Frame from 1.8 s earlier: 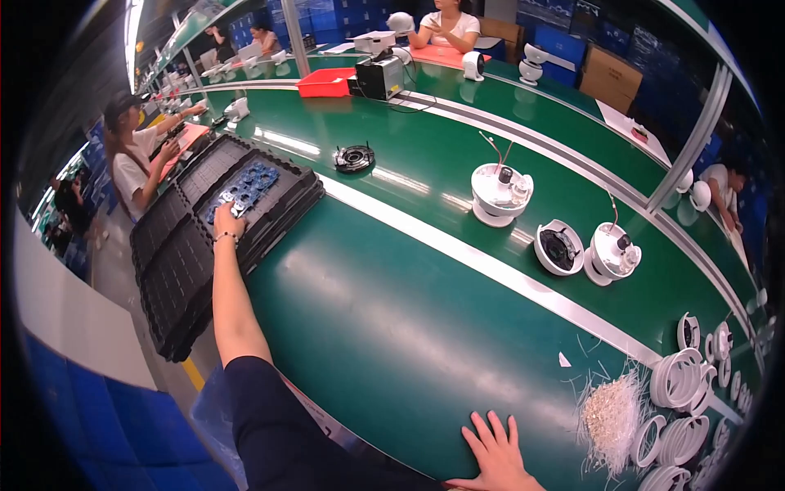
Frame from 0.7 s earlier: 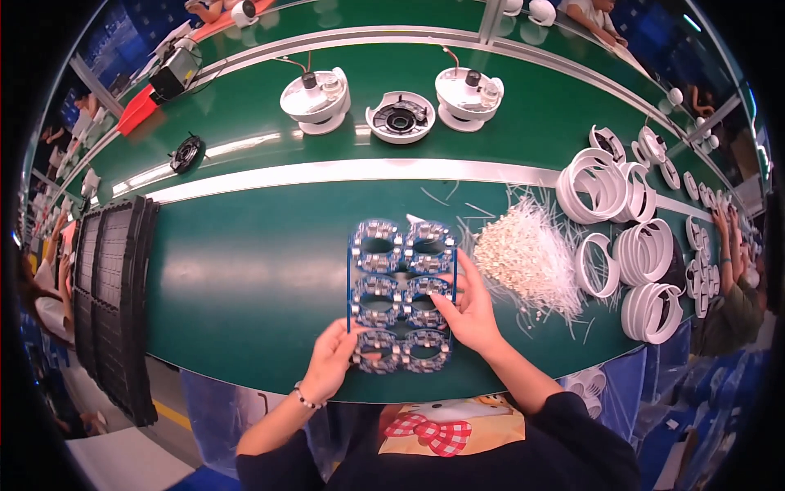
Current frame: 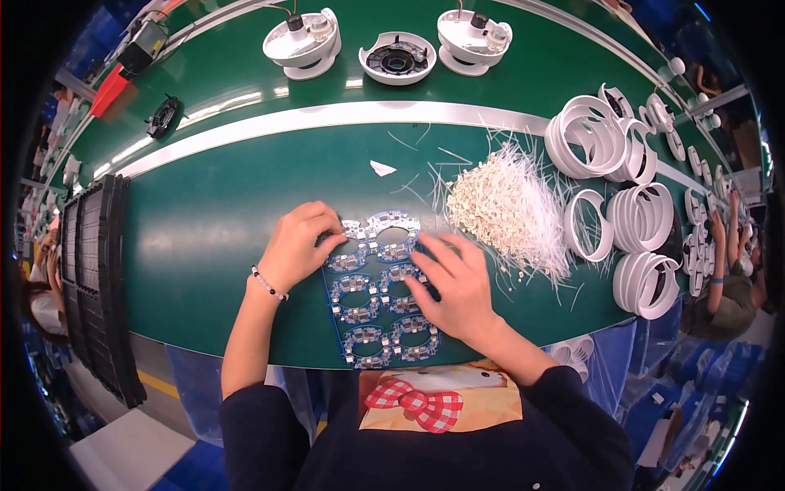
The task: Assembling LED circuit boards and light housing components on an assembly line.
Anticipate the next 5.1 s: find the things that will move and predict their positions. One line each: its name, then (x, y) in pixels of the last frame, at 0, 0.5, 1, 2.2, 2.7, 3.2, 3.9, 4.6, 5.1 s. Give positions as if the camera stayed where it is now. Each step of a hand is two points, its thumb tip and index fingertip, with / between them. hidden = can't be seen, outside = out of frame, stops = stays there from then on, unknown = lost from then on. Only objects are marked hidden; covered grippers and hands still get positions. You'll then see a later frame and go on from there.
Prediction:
left hand: (340, 238)/(336, 231) (359, 235)/(361, 228) (375, 240)/(376, 231) (392, 224)/(401, 211) (403, 228)/(402, 223) (400, 228)/(400, 224) (401, 226)/(403, 221) (401, 237)/(401, 230) (386, 252)/(385, 245)
right hand: (414, 280)/(420, 251) (386, 307)/(384, 277) (385, 308)/(381, 278) (384, 309)/(379, 277) (383, 308)/(378, 274) (382, 308)/(377, 275) (383, 307)/(378, 274) (384, 307)/(378, 273) (384, 313)/(389, 305)

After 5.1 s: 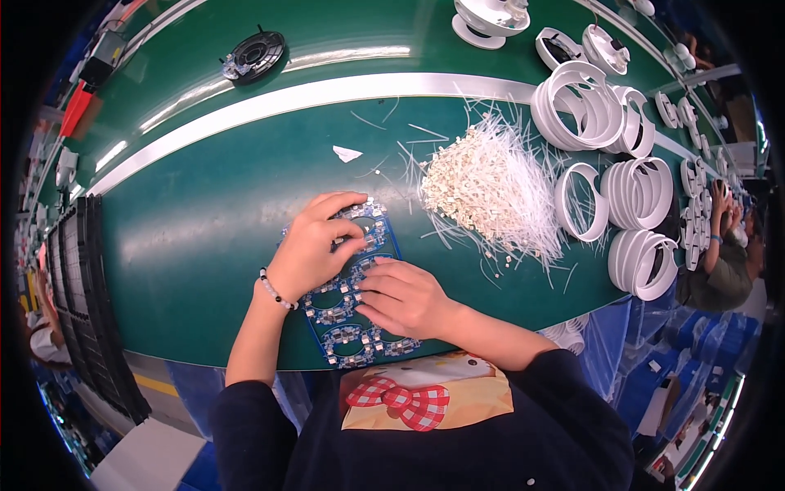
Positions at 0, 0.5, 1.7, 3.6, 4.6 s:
left hand: (360, 243)/(357, 236) (335, 244)/(334, 234) (327, 245)/(325, 235) (289, 255)/(283, 246) (387, 12)/(374, 0)

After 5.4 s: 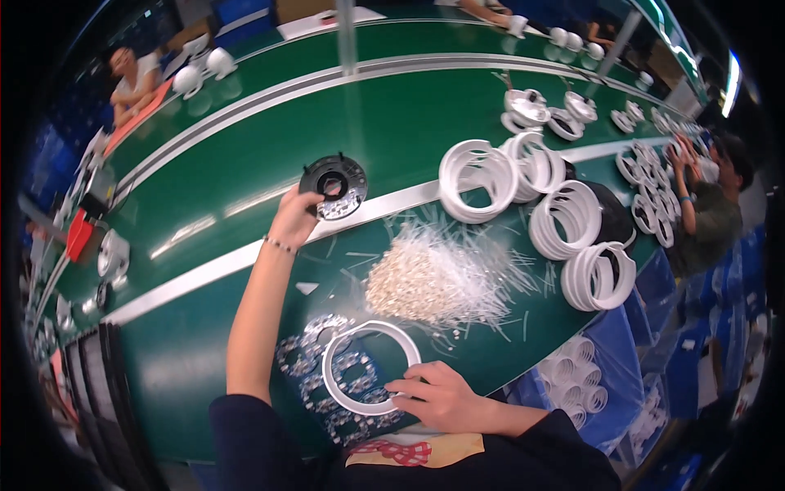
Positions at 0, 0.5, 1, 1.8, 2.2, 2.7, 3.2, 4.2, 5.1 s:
black round plate with circuit board: (332, 188) (272, 248) (311, 273) (311, 296) (309, 298) (298, 310) (311, 307) (341, 200) (341, 200)
white plastic housing ring: (372, 367) (343, 379) (318, 275) (313, 290) (303, 306) (291, 318) (305, 310) (341, 201) (341, 201)
left hand: (321, 197)/(321, 177) (264, 270)/(251, 237) (272, 298)/(304, 254) (265, 273)/(306, 257) (268, 284)/(304, 261) (247, 292)/(294, 265) (278, 294)/(317, 263) (262, 286)/(266, 274) unknown
right hand: (413, 408)/(402, 399) (374, 411)/(338, 336) (328, 325)/(361, 213) (332, 345)/(348, 224) (323, 352)/(331, 242) (325, 357)/(307, 259) (320, 354)/(332, 255) (354, 357)/(350, 354) (376, 352)/(369, 347)

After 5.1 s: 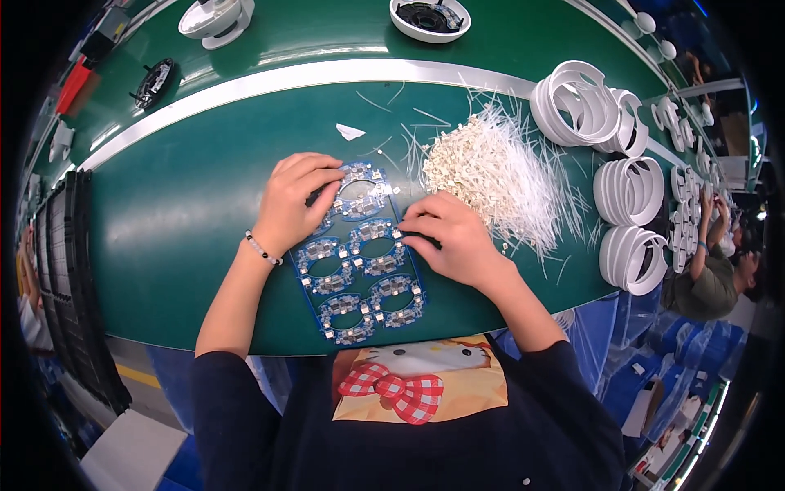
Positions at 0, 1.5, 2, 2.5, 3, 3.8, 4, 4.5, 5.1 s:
right hand: (411, 236)/(407, 228) (407, 252)/(408, 244) (390, 262)/(388, 257) (390, 264)/(386, 257) (385, 266)/(382, 258) (367, 272)/(364, 261) (371, 274)/(364, 268) (372, 261)/(361, 252) (354, 267)/(351, 256)

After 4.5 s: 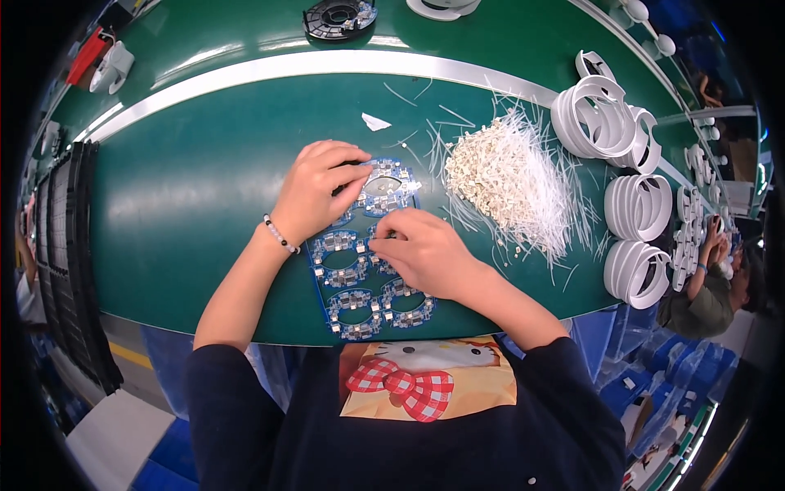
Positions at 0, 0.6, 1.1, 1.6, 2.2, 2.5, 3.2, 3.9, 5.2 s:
black round plate with circuit board: (340, 18) (340, 18) (340, 18) (340, 18) (409, 28) (395, 13) (356, 20) (385, 36) (437, 104)
white plastic housing ring: (597, 114) (597, 114) (597, 114) (597, 114) (599, 114) (605, 118) (454, 198) (398, 233) (467, 108)
left hand: (358, 179)/(365, 172) (359, 178)/(366, 170) (355, 179)/(363, 171) (352, 47)/(354, 39) (407, 16)/(397, 4) (382, 3)/outside (334, 30)/(322, 15) (362, 46)/(352, 22) (395, 51)/(450, 61)
right hand: (385, 256)/(376, 245) (367, 261)/(364, 249) (363, 259)/(358, 252) (566, 175)/(557, 149) (578, 118)/(575, 120) (608, 121)/(603, 106) (430, 270)/(441, 275) (399, 288)/(397, 180) (425, 186)/(514, 58)

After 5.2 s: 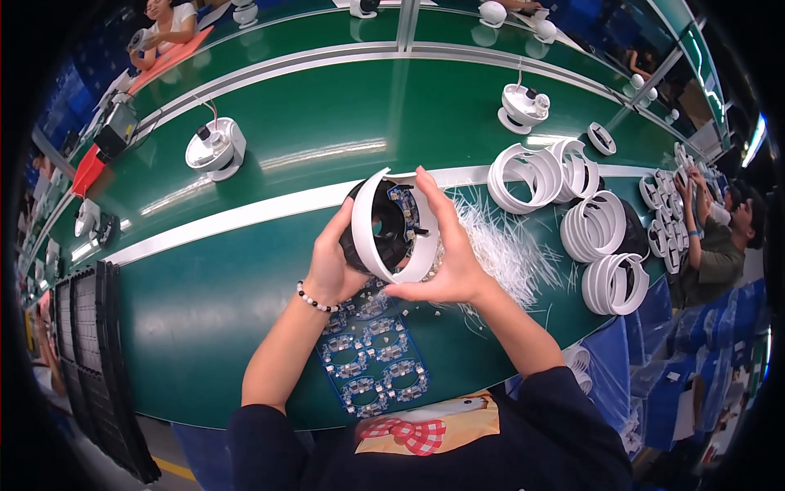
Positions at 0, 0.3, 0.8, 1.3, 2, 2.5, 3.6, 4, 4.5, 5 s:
black round plate with circuit board: (380, 227) (376, 233) (388, 238) (404, 247) (237, 165) (245, 177) hidden hidden hidden hidden
white plastic housing ring: (395, 228) (393, 228) (393, 240) (405, 245) (239, 167) (246, 180) (246, 180) (246, 180) (246, 180) hidden
left hand: (343, 195)/(385, 186) (334, 188)/(391, 190) (320, 188)/(400, 195) (385, 211)/(415, 207) (203, 175)/(219, 158) (295, 277)/(294, 273) (342, 354)/(340, 348) (344, 350)/(340, 342) (353, 359)/(349, 349) (325, 367)/(322, 363)
right hand: (390, 287)/(422, 174) (396, 290)/(424, 167) (412, 296)/(397, 178) (400, 291)/(430, 194) (410, 371)/(403, 354) (385, 385)/(371, 364) (384, 385)/(372, 363) (386, 381)/(380, 357) (399, 385)/(395, 365) (402, 381)/(396, 364)

